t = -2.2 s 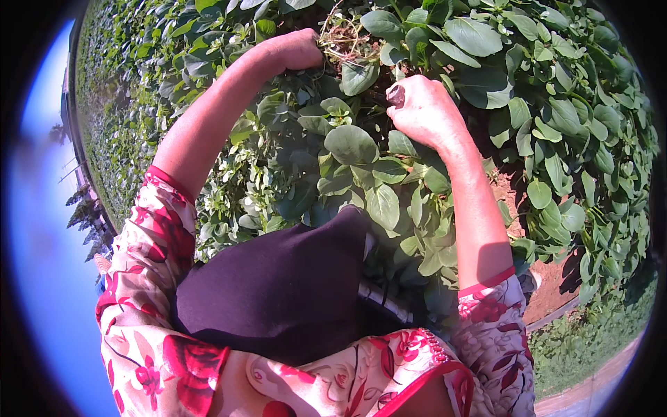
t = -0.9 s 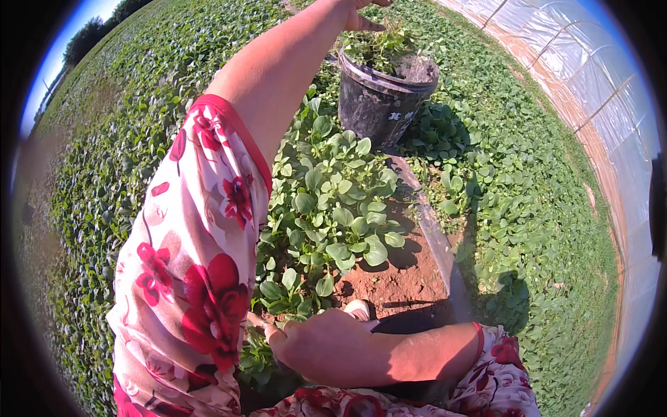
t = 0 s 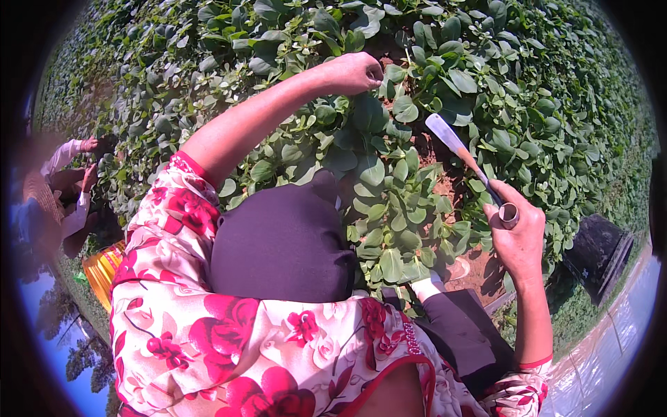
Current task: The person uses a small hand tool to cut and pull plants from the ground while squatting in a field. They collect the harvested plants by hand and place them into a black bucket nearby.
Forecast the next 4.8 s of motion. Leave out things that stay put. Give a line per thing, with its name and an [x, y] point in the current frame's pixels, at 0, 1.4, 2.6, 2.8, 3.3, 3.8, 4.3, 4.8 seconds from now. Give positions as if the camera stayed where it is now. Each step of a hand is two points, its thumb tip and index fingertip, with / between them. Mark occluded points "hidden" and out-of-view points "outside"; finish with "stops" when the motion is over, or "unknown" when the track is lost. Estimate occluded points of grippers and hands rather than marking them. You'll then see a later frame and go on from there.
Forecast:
small metal weeding knife: [472, 165] [412, 100] [401, 135] [401, 149] [401, 161] [401, 160] [390, 159] [396, 157]
left hand: [379, 88]/[380, 83] [354, 64]/[358, 67] [352, 145]/[372, 134] [350, 152]/[366, 139] [359, 142]/[360, 140] [362, 136]/[360, 137] [359, 137]/[357, 137] [376, 109]/[371, 104]
right hand: [491, 213]/[495, 187] [424, 124]/[428, 108] [418, 162]/[419, 145] [417, 175]/[418, 161] [418, 185]/[415, 172] [414, 179]/[410, 169] [395, 175]/[391, 166] [407, 181]/[403, 169]

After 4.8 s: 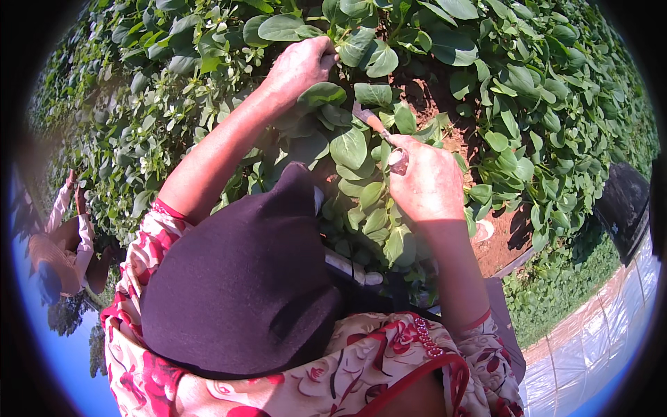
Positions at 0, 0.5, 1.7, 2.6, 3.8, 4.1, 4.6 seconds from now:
small metal weeding knife: [377, 126] [353, 123] [355, 109] [369, 97] [341, 109] [322, 80] [319, 84]
bunch of pulled weeds with roots: hidden hidden hidden hidden [282, 31] [311, 81] [252, 49]
left hand: [339, 66]/[332, 61] [308, 94]/[301, 91] [314, 95]/[311, 96] [314, 77]/[314, 71] [276, 33]/[279, 40] [306, 87]/[304, 80] [258, 71]/[260, 63]
right hand: [398, 157]/[391, 140] [375, 160]/[369, 143] [371, 129]/[363, 115] [393, 120]/[382, 103] [379, 152]/[368, 132] [343, 93]/[336, 86] [348, 102]/[335, 91]

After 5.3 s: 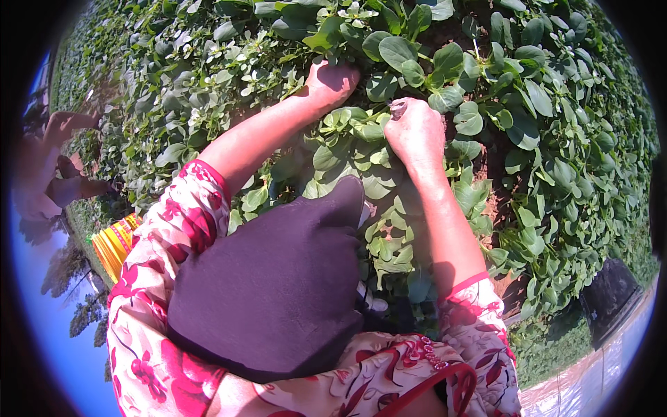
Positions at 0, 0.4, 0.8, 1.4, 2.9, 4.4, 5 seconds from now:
small metal weeding knife: [397, 107] [402, 110] [410, 106] [404, 94] [436, 106] [422, 80] [406, 82]
left hand: [351, 80]/[349, 77] [331, 86]/[331, 83] [340, 93]/[352, 79] [344, 97]/[347, 78] [391, 73]/[398, 59] [375, 53]/[369, 52] [388, 37]/[383, 41]
right hand: [392, 117]/[395, 109] [410, 114]/[403, 101] [420, 116]/[413, 106] [397, 98]/[397, 95] [443, 123]/[447, 111] [430, 91]/[430, 83] [399, 90]/[407, 86]

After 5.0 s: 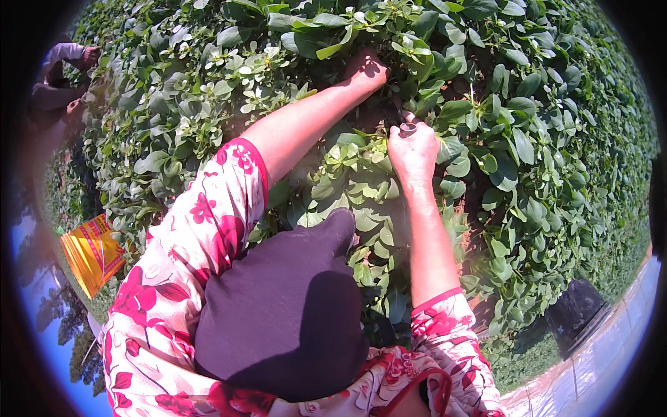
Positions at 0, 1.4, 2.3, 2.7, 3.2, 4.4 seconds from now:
small metal weeding knife: [402, 118] [403, 96] [388, 81] [406, 94] [408, 96] [386, 96]
bunch of pulled weeds with roots: [375, 57] [377, 53] [361, 34] [333, 35] [387, 37] [345, 29]
left hand: [385, 66]/[379, 68] [383, 68]/[382, 60] [381, 47]/[371, 48] [355, 43]/[354, 43] [403, 60]/[389, 58] [371, 37]/[363, 37]
right hand: [396, 126]/[402, 121] [396, 104]/[401, 106] [381, 84]/[382, 82] [402, 111]/[414, 101] [403, 114]/[416, 105] [381, 106]/[388, 95]

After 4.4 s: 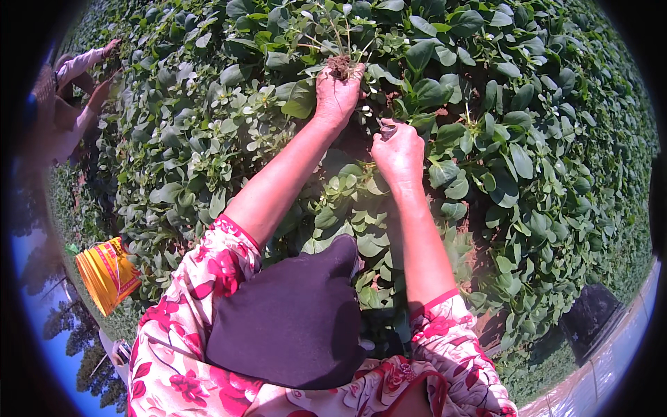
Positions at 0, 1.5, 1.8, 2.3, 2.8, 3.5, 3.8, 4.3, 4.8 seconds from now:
small metal weeding knife: [382, 125] [393, 140] [375, 142] [381, 146] [375, 150] [357, 138] [384, 142] [372, 140] [369, 119]
bunch of pulled weeds with roots: [339, 63] [239, 85] [240, 141] [353, 93] [347, 89] [238, 136] [298, 118] [322, 97] [263, 118]
left hand: [364, 68]/[356, 69] [258, 79]/[252, 58] [260, 131]/[268, 127] [367, 111]/[365, 103] [354, 122]/[355, 112] [269, 127]/[261, 121] [323, 123]/[319, 122] [348, 98]/[337, 100] [279, 107]/[278, 111]
right hand: [378, 136]/[384, 124] [397, 165]/[402, 149] [391, 170]/[387, 157] [393, 172]/[391, 156] [380, 167]/[381, 154] [373, 168]/[364, 148] [395, 167]/[398, 150] [375, 152]/[372, 139] [378, 142]/[378, 126]

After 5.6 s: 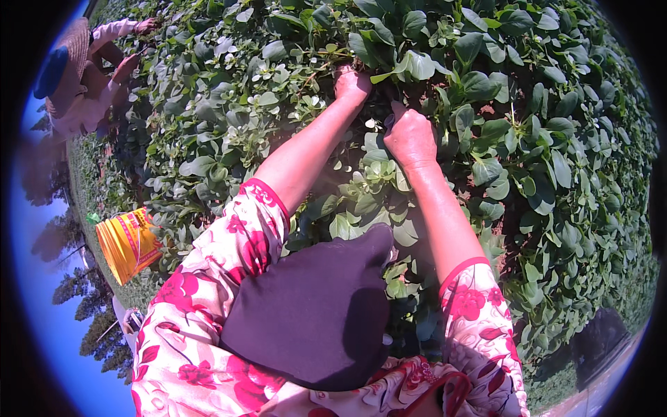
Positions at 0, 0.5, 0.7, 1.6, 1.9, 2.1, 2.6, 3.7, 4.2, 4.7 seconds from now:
small metal weeding knife: [391, 107] [397, 135] [389, 135] [380, 117] [368, 116] [379, 122] [332, 129] [343, 111] [342, 115] [339, 121]
bunch of pulled weeds with roots: [344, 65] [279, 99] [300, 97] [303, 93] [291, 105] [275, 119] [294, 89] [279, 102] [281, 109] [249, 142]
left hand: [370, 75]/[358, 78] [296, 92]/[288, 91] [320, 100]/[311, 100] [319, 103]/[311, 100] [299, 102]/[300, 101] [264, 121]/[271, 109] [306, 100]/[297, 107] [302, 98]/[294, 94] [302, 106]/[295, 102] [254, 131]/[257, 128]
right hand: [396, 125]/[394, 114] [412, 152]/[404, 136] [405, 156]/[398, 137] [394, 132]/[387, 121] [386, 132]/[381, 126] [400, 138]/[390, 125] [345, 132]/[340, 123] [363, 124]/[356, 116] [362, 125]/[353, 120] [373, 136]/[355, 124]

